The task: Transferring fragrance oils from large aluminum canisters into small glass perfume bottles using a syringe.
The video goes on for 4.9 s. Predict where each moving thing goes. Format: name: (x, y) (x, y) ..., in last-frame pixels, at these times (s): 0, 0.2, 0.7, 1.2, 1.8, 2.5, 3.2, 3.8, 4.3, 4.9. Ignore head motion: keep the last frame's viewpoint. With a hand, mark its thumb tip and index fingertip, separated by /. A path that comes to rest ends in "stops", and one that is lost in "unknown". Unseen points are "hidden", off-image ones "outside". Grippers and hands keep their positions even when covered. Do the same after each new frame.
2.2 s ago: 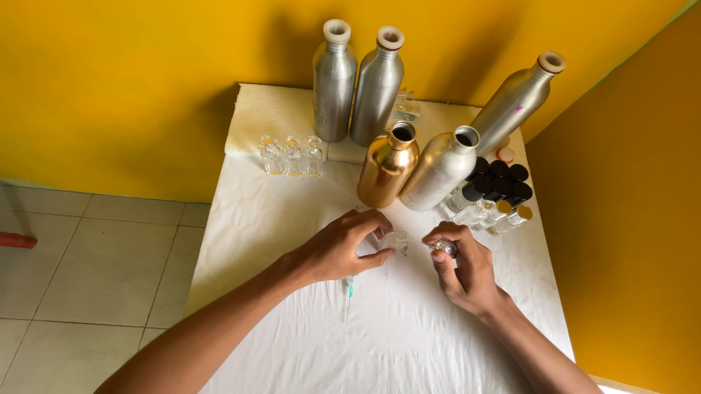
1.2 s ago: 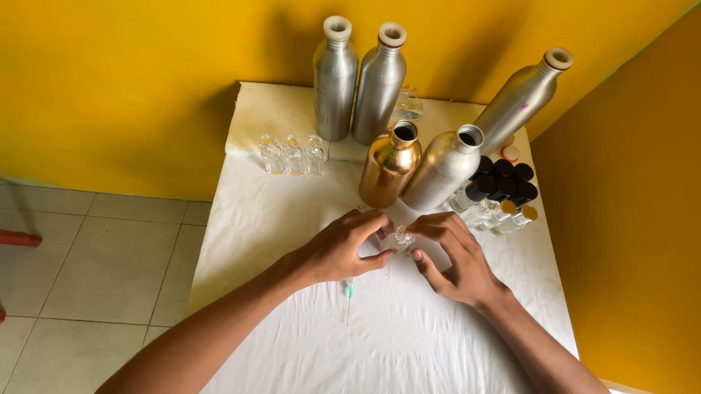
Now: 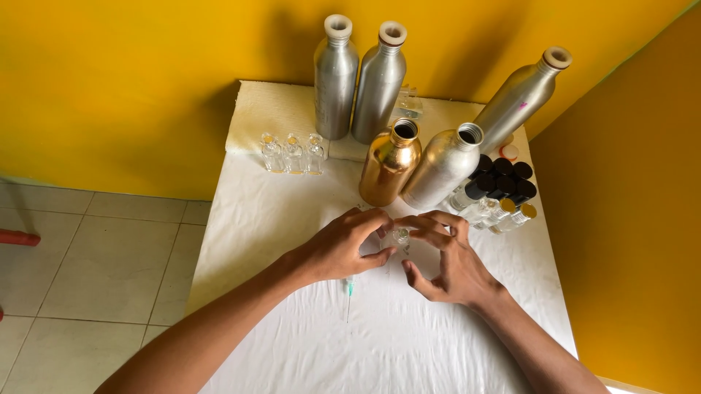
small clear glass perfume bottle: (390, 240) (390, 240) (389, 241) (386, 243) (396, 245) (423, 271) (524, 256) (526, 251) (523, 246) (523, 242)
clear faceted bottle cap: (402, 235) (403, 234) (403, 233) (403, 234) (407, 234) (440, 243) (536, 234) (534, 231) stops
left hand: (390, 252)/(390, 235) (389, 252)/(389, 235) (389, 254)/(387, 236) (391, 252)/(388, 233) (391, 250)/(387, 238) (390, 267)/(393, 229) (385, 240)/(382, 212) (370, 201)/(364, 179) (322, 171)/(317, 118) (320, 166)/(316, 146)
right hand: (407, 261)/(413, 235) (412, 258)/(425, 235) (403, 241)/(412, 224) (401, 243)/(402, 216) (387, 245)/(411, 229) (407, 255)/(422, 237) (496, 245)/(521, 252) (496, 241)/(521, 243) (485, 243)/(520, 250) (483, 243)/(520, 250)

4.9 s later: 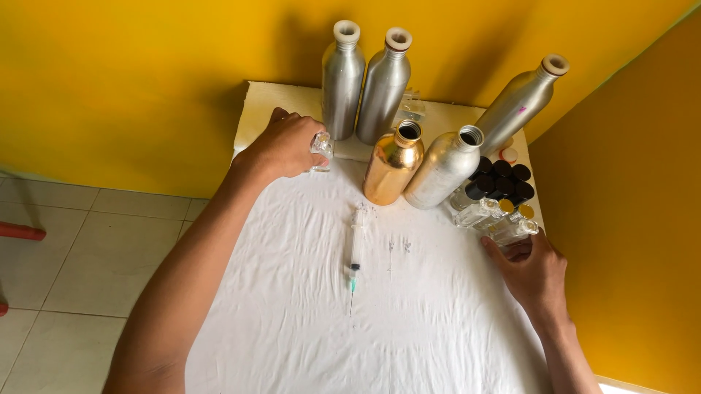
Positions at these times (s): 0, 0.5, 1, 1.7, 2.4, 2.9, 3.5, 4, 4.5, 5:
small clear glass perfume bottle: (320, 158) (325, 145) (383, 252) (392, 239) (355, 194) (354, 202) (382, 215) (355, 206) (362, 182) (364, 183)
clear faceted bottle cap: (323, 140) (330, 132) (395, 247) (438, 200) (400, 205) stops
plastic syringe with green needle hub: (356, 247) (356, 247) (356, 247) (356, 247) (356, 247) (397, 271) (499, 184) (614, 89) (604, 95) (513, 103)
left hand: (322, 165)/(319, 145) (333, 154)/(325, 132) (396, 263)/(385, 246) (394, 252)/(392, 237) (365, 200)/(368, 186) (367, 210)/(366, 196) (398, 224)/(400, 219) (375, 218)/(370, 209) (393, 204)/(380, 140) (394, 199)/(382, 156)
right hand: (480, 242)/(516, 250) (480, 258)/(519, 253) (400, 270)/(416, 233) (430, 215)/(450, 190) (370, 242)/(382, 213) (389, 263)/(400, 253) (524, 187)/(480, 177) outside/(686, 73) (656, 75)/(641, 87) (526, 98)/(523, 89)

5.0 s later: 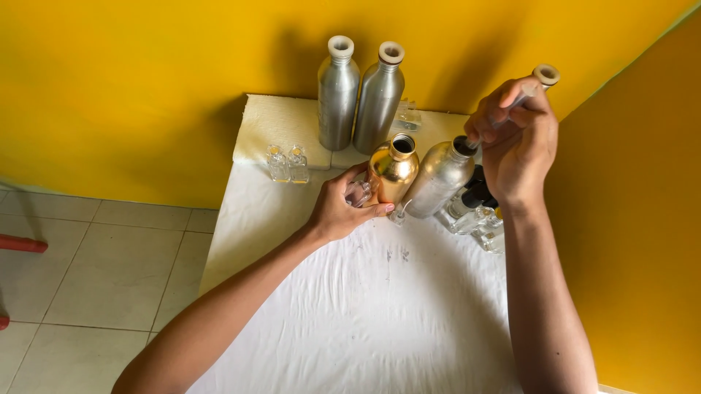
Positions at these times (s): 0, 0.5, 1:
small clear glass perfume bottle: (358, 194) (354, 186) (359, 175)
left hand: (388, 208)/(375, 167) (385, 195)/(372, 167) (401, 191)/(360, 147)
right hand: (511, 112)/(508, 104) (501, 112)/(474, 110) (500, 108)/(474, 109)

